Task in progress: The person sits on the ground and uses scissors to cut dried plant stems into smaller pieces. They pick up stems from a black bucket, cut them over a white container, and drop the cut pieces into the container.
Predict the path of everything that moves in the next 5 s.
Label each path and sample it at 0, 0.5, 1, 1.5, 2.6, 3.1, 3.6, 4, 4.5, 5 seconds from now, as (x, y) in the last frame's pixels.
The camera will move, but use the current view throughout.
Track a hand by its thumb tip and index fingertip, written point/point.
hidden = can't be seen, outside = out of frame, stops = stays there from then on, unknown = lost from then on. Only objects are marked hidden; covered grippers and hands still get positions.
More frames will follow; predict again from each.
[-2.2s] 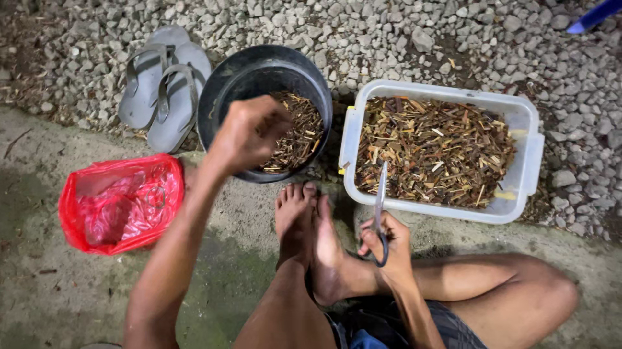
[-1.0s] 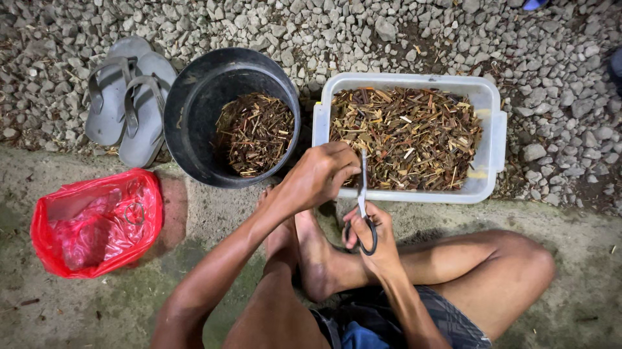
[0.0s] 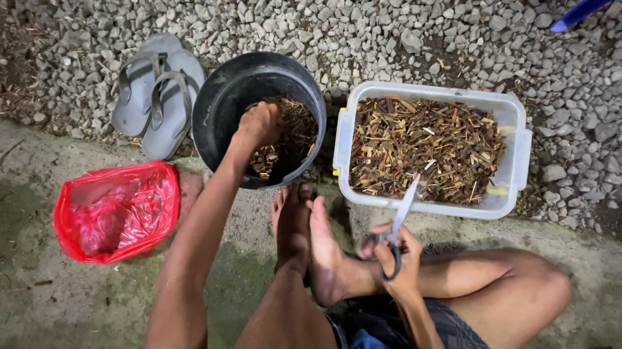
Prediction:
black-handled scissors: (397, 229) (392, 232) (391, 229) (388, 219) (389, 213) (388, 223) (393, 231) (384, 229) (381, 216) (382, 212)
left hand: (278, 124)/(275, 119) (296, 107)/(302, 105) (385, 177)/(385, 170) (386, 179)/(386, 175) (352, 151)/(354, 146) (260, 152)/(262, 139) (259, 142)/(253, 141) (292, 138)/(289, 133) (391, 179)/(381, 175) (396, 180)/(388, 176)
right hand: (378, 247)/(374, 230) (373, 250)/(374, 240) (374, 249)/(369, 233) (373, 233)/(369, 233) (388, 235)/(368, 211) (369, 239)/(369, 231) (369, 250)/(370, 240) (362, 250)/(360, 224) (360, 238)/(362, 215) (362, 232)/(363, 218)

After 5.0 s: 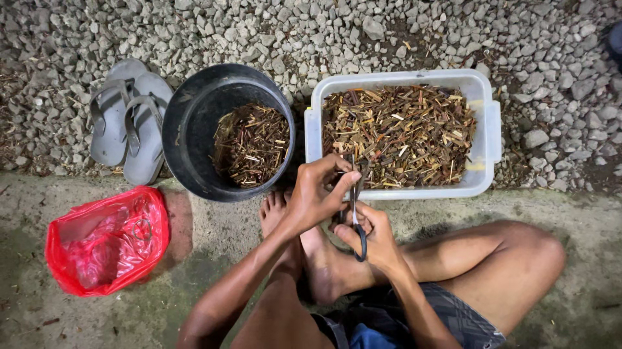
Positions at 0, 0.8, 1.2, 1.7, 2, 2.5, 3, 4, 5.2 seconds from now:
black-handled scissors: (354, 207) (360, 206) (351, 213) (353, 210) (359, 208) (360, 215) (371, 232) (363, 234) (367, 219)
dried plant stem: (350, 174) (350, 163) (343, 159) (346, 158) (346, 159) (344, 161) hidden hidden hidden
left hand: (356, 175)/(349, 172) (346, 160)/(352, 160) (333, 150)/(349, 141) (335, 161)/(344, 135) (342, 163)/(332, 147) (343, 162)/(338, 153) (268, 144)/(268, 137) (282, 164)/(279, 162) (337, 146)/(337, 144)
right hand: (336, 231)/(337, 216) (350, 223)/(337, 210) (340, 237)/(329, 219) (339, 235)/(341, 228) (347, 234)/(348, 230) (349, 235)/(350, 239) (357, 252)/(352, 238) (345, 269)/(342, 236) (356, 244)/(347, 224)

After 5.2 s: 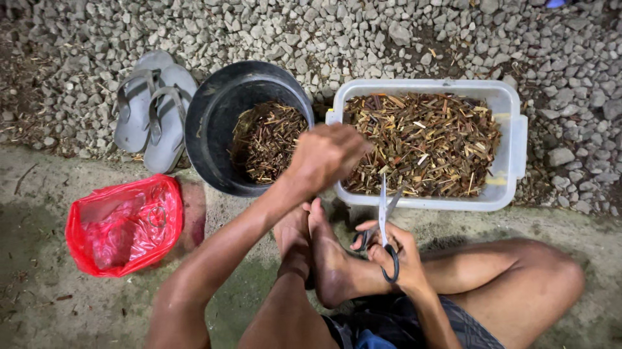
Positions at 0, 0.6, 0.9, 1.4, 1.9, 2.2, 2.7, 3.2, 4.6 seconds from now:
black-handled scissors: (383, 225) (377, 227) (379, 232) (369, 219) (377, 214) (379, 223) (378, 224) (375, 229) (379, 212)
dried plant stem: hidden hidden hidden hidden hidden hidden hidden (278, 126) (377, 174)
left hand: (360, 149)/(360, 147) (279, 117)/(278, 122) (268, 114)/(274, 107) (364, 180)/(370, 174) (366, 177)/(362, 172) (298, 127)/(303, 125) (250, 141)/(249, 138) (270, 128)/(273, 120) (373, 174)/(366, 172)
right hand: (370, 249)/(361, 228) (361, 251)/(359, 231) (358, 256)/(357, 234) (351, 248)/(354, 215) (360, 234)/(361, 228) (362, 246)/(360, 224) (359, 247)/(358, 225) (354, 251)/(352, 222) (361, 232)/(367, 230)

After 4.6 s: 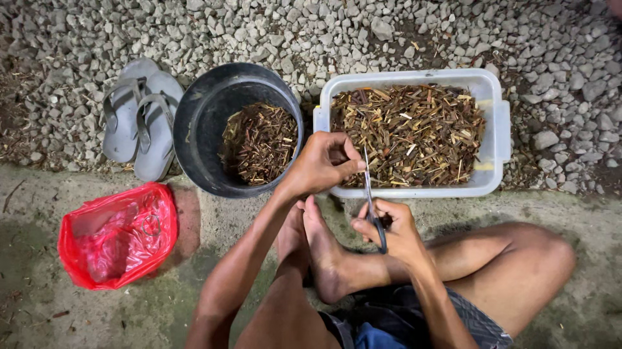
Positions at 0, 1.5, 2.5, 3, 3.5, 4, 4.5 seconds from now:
left hand: (362, 165)/(354, 164) (237, 149)/(239, 134) (349, 172)/(354, 169) (364, 173)/(357, 173) (373, 158)/(366, 159) (361, 153)/(367, 149) (356, 155)/(364, 151)
right hand: (354, 224)/(360, 222) (377, 219)/(359, 220) (359, 230)/(355, 213) (363, 215)/(363, 217) (365, 218)/(356, 213) (360, 225)/(352, 218) (387, 219)/(355, 225)

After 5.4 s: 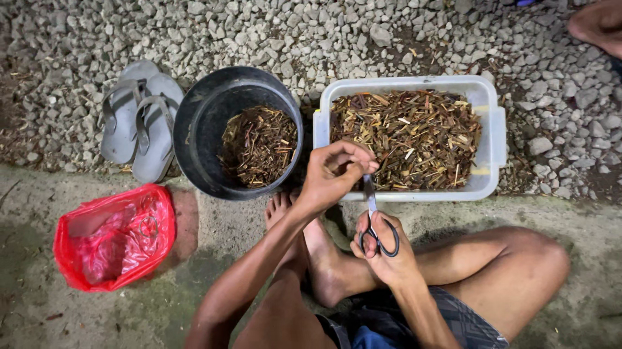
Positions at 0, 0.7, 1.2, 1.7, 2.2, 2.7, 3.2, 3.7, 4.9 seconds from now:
black-handled scissors: (372, 207) (375, 213) (385, 223) (375, 223) (375, 226) (366, 215) (375, 216) (377, 214) (365, 231)
dried plant stem: hidden hidden hidden hidden hidden (356, 168) (358, 174) (376, 157) hidden
left hand: (361, 163)/(366, 160) (348, 174)/(355, 163) (242, 150)/(245, 138) (240, 167)/(239, 140) (228, 133)/(227, 129) (349, 165)/(347, 164) (361, 171)/(357, 171) (366, 149)/(377, 153) (241, 134)/(236, 121)
right hand: (382, 212)/(363, 226) (379, 224)/(363, 238) (385, 236)/(370, 242) (368, 244)/(357, 233) (355, 250)/(352, 232) (350, 242)/(349, 219) (361, 238)/(362, 235) (363, 237)/(356, 224) (353, 272)/(346, 236)

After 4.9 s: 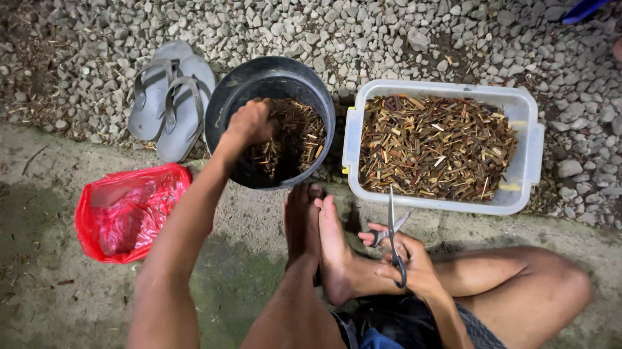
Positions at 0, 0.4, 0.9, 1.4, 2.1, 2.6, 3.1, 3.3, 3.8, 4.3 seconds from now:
black-handled scissors: (392, 233) (395, 233) (405, 215) (406, 216) (401, 215) (393, 219) (399, 225) (402, 222) (407, 222) (398, 219)
dried plant stem: hidden hidden (375, 148) (408, 181) (397, 183) (387, 174) hidden hidden hidden hidden
left hand: (274, 123)/(269, 109) (270, 116)/(272, 110) (366, 151)/(366, 147) (400, 177)/(398, 172) (391, 179)/(392, 174) (382, 182)/(389, 170) (287, 150)/(290, 138) (287, 147)/(287, 142) (297, 135)/(300, 128) (395, 167)/(397, 165)
right hand: (376, 272)/(372, 235) (386, 261)/(387, 233) (406, 243)/(400, 215) (425, 247)/(396, 216) (418, 241)/(386, 230) (400, 242)/(382, 233) (414, 253)/(383, 236) (421, 251)/(385, 236) (414, 248)/(392, 236) (402, 250)/(381, 227)

